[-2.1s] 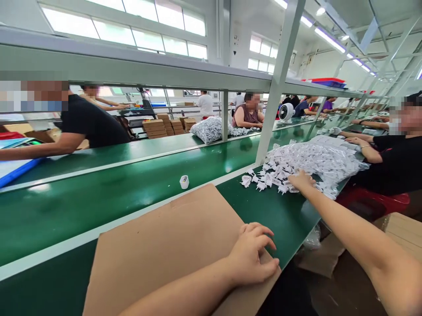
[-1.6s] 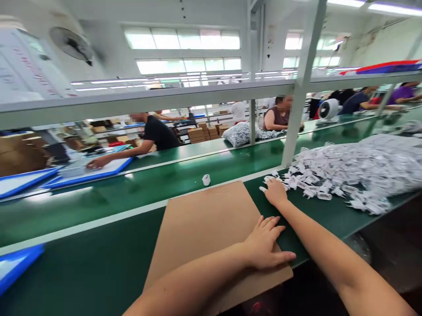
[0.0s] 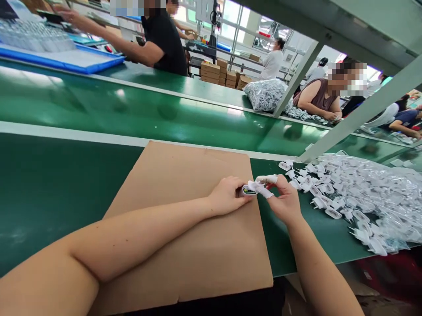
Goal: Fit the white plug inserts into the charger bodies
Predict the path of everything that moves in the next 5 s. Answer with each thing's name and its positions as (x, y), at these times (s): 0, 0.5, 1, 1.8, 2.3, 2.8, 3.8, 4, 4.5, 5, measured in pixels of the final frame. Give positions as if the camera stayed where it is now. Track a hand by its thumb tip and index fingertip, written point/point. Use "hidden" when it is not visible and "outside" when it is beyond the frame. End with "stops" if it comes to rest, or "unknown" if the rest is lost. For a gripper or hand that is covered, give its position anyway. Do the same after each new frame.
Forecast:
white charger body: (249, 190) (243, 191) (245, 193) (244, 195) (259, 191) (258, 193) (262, 199) (265, 199) (272, 195) (259, 201)
white two-pin plug insert: (253, 186) (244, 188) (249, 192) (249, 197) (264, 190) (264, 186) (266, 181) (270, 181) (277, 187) (264, 196)
left hand: (251, 197)/(248, 194) (252, 199)/(248, 194) (252, 198)/(247, 195) (247, 194)/(245, 191) (249, 192)/(256, 182) (245, 180)/(253, 191) (253, 178)/(255, 188) (257, 179)/(257, 186) (261, 193)/(265, 188) (268, 206)/(254, 195)
right hand: (259, 187)/(258, 181) (258, 189)/(251, 184) (264, 193)/(251, 188) (251, 189)/(246, 179) (249, 190)/(253, 176) (247, 194)/(251, 180) (255, 200)/(255, 185) (256, 198)/(260, 186) (257, 198)/(269, 189) (254, 201)/(263, 198)

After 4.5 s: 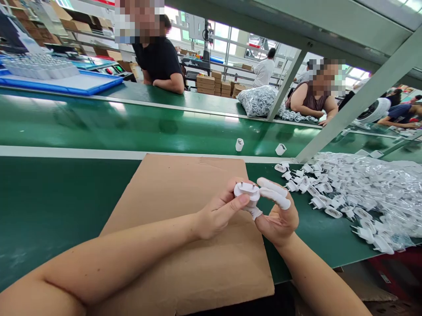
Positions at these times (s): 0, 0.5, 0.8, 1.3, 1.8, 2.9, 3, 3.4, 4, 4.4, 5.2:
white charger body: (247, 197) (238, 202) (236, 204) (242, 200) (238, 193) (15, 135) stops
white charger body: (239, 145) (239, 145) (239, 145) (239, 145) (239, 145) (185, 145) (182, 145) (224, 174) (227, 190) (217, 190) (228, 179)
white two-pin plug insert: (247, 188) (239, 197) (238, 198) (246, 205) (237, 179) (8, 124) stops
white two-pin plug insert: hidden hidden hidden hidden hidden (294, 179) (298, 180) (281, 183) (226, 189) (211, 190) (228, 176)
left hand: (249, 195)/(255, 191) (258, 208)/(246, 198) (263, 218)/(247, 198) (240, 200)/(254, 194) (235, 169)/(238, 183) (183, 153)/(190, 139) (182, 150)/(186, 144) (230, 179)/(219, 172) (239, 197)/(232, 195) (238, 196)/(233, 193) (233, 180)/(228, 177)
right hand: (251, 202)/(259, 191) (247, 204)/(252, 201) (250, 206)/(255, 200) (250, 200)/(258, 193) (249, 184)/(253, 171) (262, 173)/(269, 173) (268, 172)/(267, 171) (261, 176)/(257, 172) (243, 188)/(236, 183) (243, 188)/(233, 185) unknown

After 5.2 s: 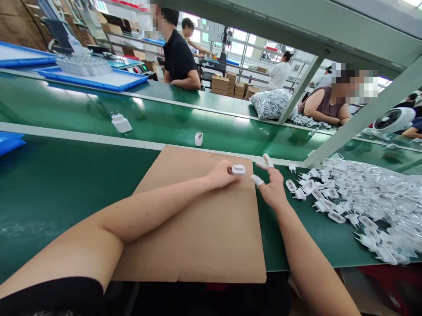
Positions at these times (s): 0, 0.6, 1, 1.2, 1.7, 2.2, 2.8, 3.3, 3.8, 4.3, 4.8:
white charger body: (237, 171) (128, 126) stops
white charger body: (198, 139) (189, 134) (184, 132) (222, 152) (243, 179) (234, 181) (233, 181) (235, 184) (232, 184) (241, 182) (205, 137)
white two-pin plug insert: (239, 168) (124, 119) stops
white two-pin plug insert: hidden hidden (295, 177) (293, 178) (265, 174) (230, 175) (229, 175) (235, 182) (231, 184) (243, 178) (205, 133)
left hand: (241, 176)/(236, 173) (208, 139)/(195, 118) (186, 136)/(183, 132) (220, 157)/(221, 150) (242, 187)/(241, 177) (243, 189)/(243, 185) (244, 189)/(241, 187) (244, 190)/(242, 187) (244, 189)/(239, 188) (245, 188)/(245, 179) (205, 141)/(195, 133)

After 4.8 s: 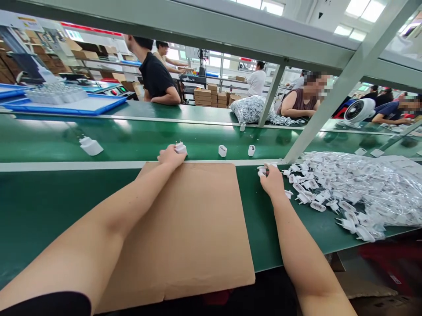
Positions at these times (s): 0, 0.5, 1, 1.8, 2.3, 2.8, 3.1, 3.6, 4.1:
white charger body: (181, 149) (113, 150) stops
white charger body: (222, 151) (217, 151) (214, 183) (202, 185) (199, 186) (188, 154) (175, 147) (157, 149) (157, 149)
white charger body: (251, 150) (251, 150) (251, 150) (251, 150) (251, 150) (251, 150) (251, 150) (203, 153) (217, 187)
white two-pin plug insert: (179, 145) (109, 145) stops
white two-pin plug insert: (262, 171) (230, 173) (224, 188) (177, 179) (183, 183) (188, 150) (174, 143) (155, 145) (155, 145)
white two-pin plug insert: hidden hidden hidden hidden hidden hidden (268, 170) (252, 169) (235, 180)
left hand: (187, 153)/(176, 146) (218, 156)/(219, 147) (224, 191)/(219, 181) (226, 193)/(221, 191) (226, 195)/(220, 193) (201, 160)/(196, 154) (183, 151)/(173, 146) (207, 155)/(207, 150) (224, 196)/(221, 190)
right hand: (261, 173)/(261, 165) (241, 175)/(238, 170) (234, 188)/(231, 184) (227, 185)/(219, 181) (228, 188)/(221, 186) (263, 168)/(270, 159) (265, 172)/(266, 170) (256, 167)/(259, 163) (237, 185)/(232, 175)

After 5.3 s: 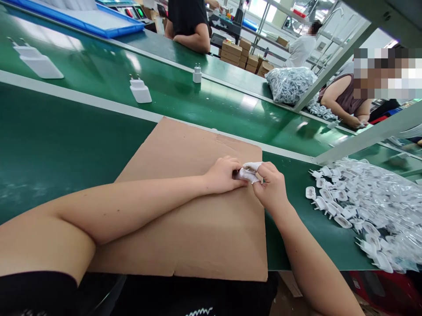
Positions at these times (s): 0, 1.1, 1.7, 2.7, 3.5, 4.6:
white charger body: (240, 175) (262, 172) (257, 178) (300, 189) (213, 116) (112, 75)
white two-pin plug insert: (246, 172) (262, 178) (253, 189) (311, 185) (212, 110) (104, 62)
white two-pin plug insert: hidden hidden hidden hidden (304, 174) (266, 170)
left hand: (248, 182)/(241, 179) (244, 175)/(255, 167) (248, 176)/(253, 175) (249, 179)/(249, 167) (205, 116)/(197, 106) (263, 144)/(260, 129)
right hand: (253, 175)/(243, 170) (255, 178)/(255, 164) (255, 182)/(253, 173) (245, 175)/(245, 169) (306, 177)/(303, 170) (263, 172)/(267, 169)

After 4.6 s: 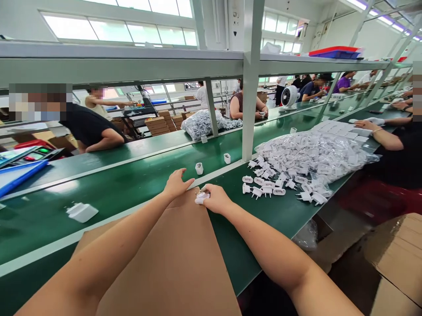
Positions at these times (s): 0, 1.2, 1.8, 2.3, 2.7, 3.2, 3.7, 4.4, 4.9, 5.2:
white charger body: (199, 168) (176, 212) (173, 216) stops
white two-pin plug insert: (200, 198) (193, 199) (183, 209) (184, 210) (183, 211) (185, 209) (183, 209) (183, 208) stops
left hand: (194, 178)/(186, 169) (188, 217)/(188, 209) (189, 216)/(188, 215) stops
right hand: (199, 203)/(200, 198) (185, 204)/(191, 196) (190, 206)/(180, 207) (194, 205)/(183, 211) (192, 206)/(181, 209) (194, 206)/(184, 209) (191, 205)/(183, 208) (191, 203)/(185, 205) (195, 204)/(188, 207) (194, 205)/(187, 207)

